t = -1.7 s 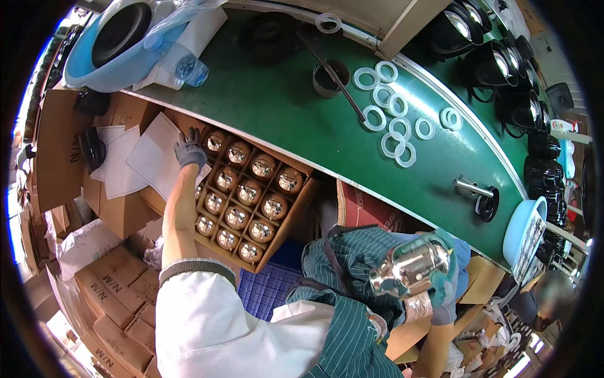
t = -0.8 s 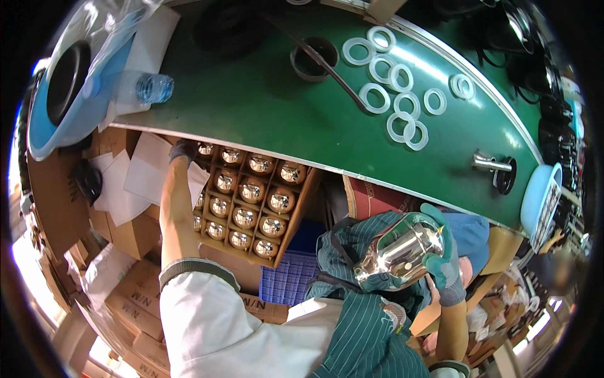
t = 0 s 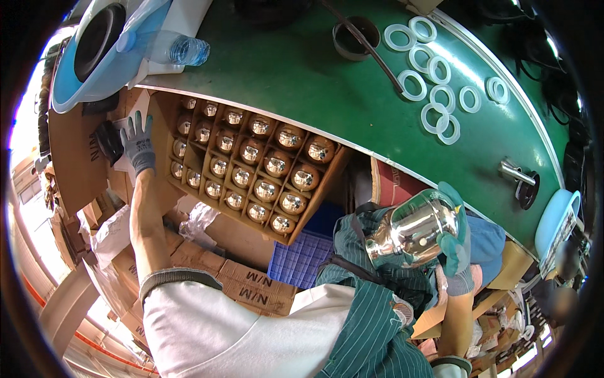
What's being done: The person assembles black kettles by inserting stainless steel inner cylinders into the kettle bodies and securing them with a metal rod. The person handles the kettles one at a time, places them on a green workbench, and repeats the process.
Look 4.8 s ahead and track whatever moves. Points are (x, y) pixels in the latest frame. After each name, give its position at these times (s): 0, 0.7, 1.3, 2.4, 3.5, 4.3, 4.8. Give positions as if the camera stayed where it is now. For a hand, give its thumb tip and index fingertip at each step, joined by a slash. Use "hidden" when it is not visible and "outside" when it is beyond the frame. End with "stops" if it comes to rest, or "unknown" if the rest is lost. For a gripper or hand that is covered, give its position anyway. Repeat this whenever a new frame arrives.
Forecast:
shiny silver inner cylinder: (415, 230) (337, 173) (310, 225) (338, 225) (210, 170) (178, 163) (195, 161)
white paper sheet: (126, 142) (141, 143) stops
left hand: (142, 136)/(146, 116) (187, 161)/(174, 141) (275, 186)/(297, 186) (330, 258)/(322, 186) (204, 169)/(207, 164) (191, 154)/(168, 174) (207, 156)/(191, 160)
right hand: (437, 242)/(442, 194) (359, 164)/(371, 154) (309, 242)/(306, 208) (349, 224)/(362, 172) (433, 206)/(428, 187) (410, 226)/(410, 203) (412, 228)/(412, 206)

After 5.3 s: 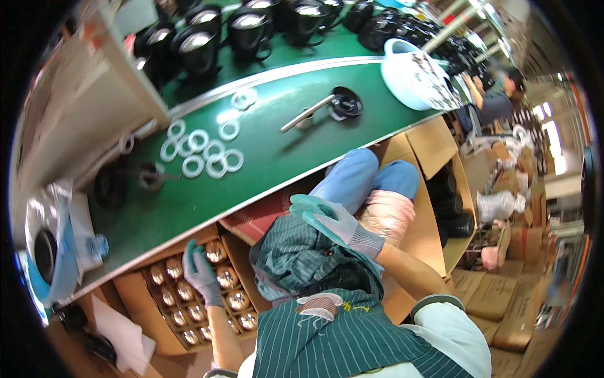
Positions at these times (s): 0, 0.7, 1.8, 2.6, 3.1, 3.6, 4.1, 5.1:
black kettle body: (248, 33) (295, 20) (379, 133) (288, 171) (302, 159) (314, 169) (362, 156) (397, 156)
round black base cap: (345, 103) (345, 103) (345, 103) (341, 104) (380, 112) (419, 159) (434, 165) (449, 174)
left hand: (197, 254)/(192, 245) (330, 50)/(328, 34) (371, 115)/(389, 95) (312, 175)/(313, 154) (322, 172)/(324, 151) (340, 183)/(343, 155) (357, 149)/(358, 123) (394, 132)/(401, 115)
right hand: (308, 217)/(297, 199) (402, 197)/(381, 191) (403, 161)/(415, 139) (352, 105)/(367, 106) (386, 123)/(397, 113) (422, 199)/(434, 175) (428, 200)/(441, 148) (450, 171)/(451, 151)

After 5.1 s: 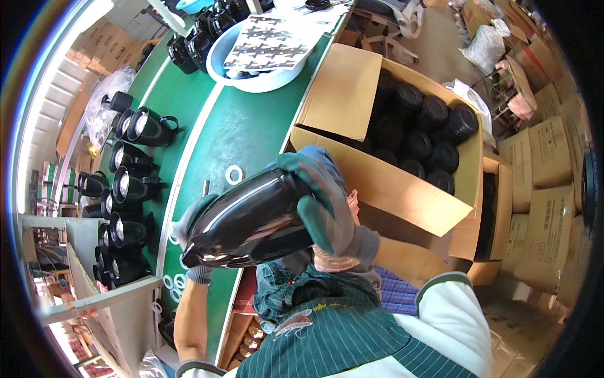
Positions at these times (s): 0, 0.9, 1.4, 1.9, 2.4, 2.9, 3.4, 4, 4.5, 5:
black kettle body: (253, 221) (262, 226) (256, 225) (242, 228) (302, 226) (297, 255) (297, 255) (297, 255) (297, 255) (298, 262)
round black base cap: (310, 197) (313, 192) (306, 193) (279, 197) (301, 185) (286, 251) (286, 251) (286, 251) (286, 251) (289, 244)
metal T-handle wrench: (206, 189) (206, 189) (206, 189) (206, 189) (206, 189) (230, 189) (293, 220) (279, 241) (289, 235) (190, 215)
left hand: (221, 219)/(210, 198) (221, 231)/(218, 213) (220, 226)/(212, 209) (214, 232)/(204, 214) (263, 256)/(256, 233) (235, 209)/(226, 194) (294, 251)/(269, 223) (273, 206)/(280, 185) (330, 181)/(344, 188) (196, 218)/(200, 219)
right hand: (297, 203)/(289, 162) (309, 181)/(292, 166) (299, 197)/(292, 166) (283, 186)/(270, 154) (305, 203)/(282, 169) (333, 183)/(296, 170) (293, 176)/(272, 176) (323, 303)/(316, 290) (276, 317)/(264, 298) (309, 281)/(298, 240)

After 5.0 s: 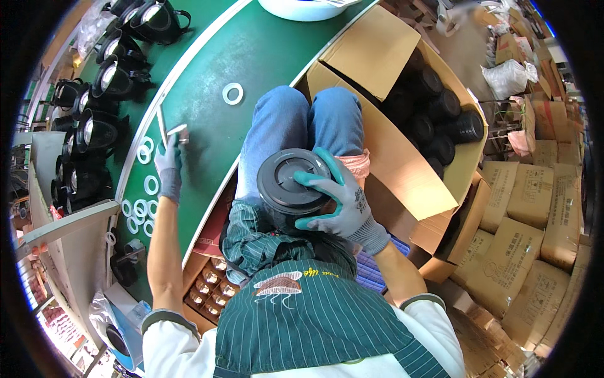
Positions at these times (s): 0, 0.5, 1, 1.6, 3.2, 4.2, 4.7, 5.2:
black kettle body: (294, 203) (323, 92) outside outside stops
round black base cap: (293, 180) (388, 59) hidden hidden hidden hidden hidden hidden
metal T-handle wrench: (168, 130) (181, 124) stops
black kettle body: (159, 22) (159, 22) (159, 22) outside (243, 153) (271, 168) (283, 152) (274, 138)
round black base cap: hidden hidden hidden hidden hidden (362, 146) (358, 131) (352, 120)
left hand: (174, 133)/(178, 137) (226, 158)/(191, 122) outside (159, 33)/(153, 20) (241, 150)/(251, 141) (267, 179)/(276, 149) (225, 150)/(213, 128) (225, 135)/(222, 116)
right hand: (304, 228)/(303, 177) (391, 93)/(370, 76) (323, 57)/(287, 61) (315, 55)/(282, 60) (386, 107)/(408, 92) (362, 221)/(364, 136) (353, 171)/(355, 97) (349, 135)/(344, 90)

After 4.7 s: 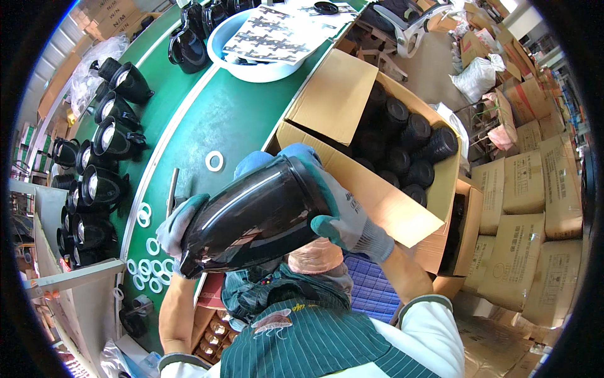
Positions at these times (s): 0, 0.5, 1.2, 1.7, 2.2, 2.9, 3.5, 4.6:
black kettle body: (250, 219) (241, 205) (251, 212) (239, 209) (238, 216) (239, 218) (275, 204) (268, 250)
round black base cap: (310, 192) (303, 185) (314, 192) (301, 188) (307, 195) (303, 204) (336, 183) (269, 228)
left hand: (207, 220)/(196, 203) (208, 206)/(203, 189) (201, 211)/(204, 193) (204, 209)/(192, 187) (204, 217)/(193, 189) (210, 221)/(215, 206) (241, 223)/(226, 172) (205, 230)/(194, 212)
right hand: (306, 228)/(306, 160) (297, 200)/(295, 157) (309, 180)/(304, 174) (306, 174)/(289, 141) (311, 192)/(284, 165) (312, 242)/(301, 175) (329, 184)/(313, 163) (288, 252)/(264, 197)

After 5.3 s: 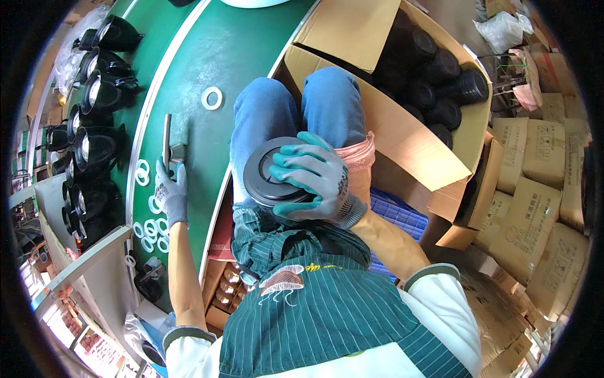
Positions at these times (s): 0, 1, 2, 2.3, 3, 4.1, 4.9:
metal T-handle wrench: (171, 148) (356, 118) (283, 179) (304, 187) (269, 156) (337, 205) (324, 175)
black kettle body: (281, 194) (288, 212) stops
round black base cap: (278, 172) (286, 199) stops
left hand: (181, 166)/(159, 160) (287, 188)/(269, 157) (293, 125)/(279, 146) (326, 136)/(305, 141) (297, 178)/(270, 158) (269, 182)/(239, 151) (265, 172)/(235, 172)
right hand: (278, 211)/(279, 172) (317, 114)/(282, 115) (338, 238)/(354, 216) (333, 279)/(331, 256) (301, 264)/(279, 235) (280, 106)/(266, 125) (266, 114)/(246, 116)

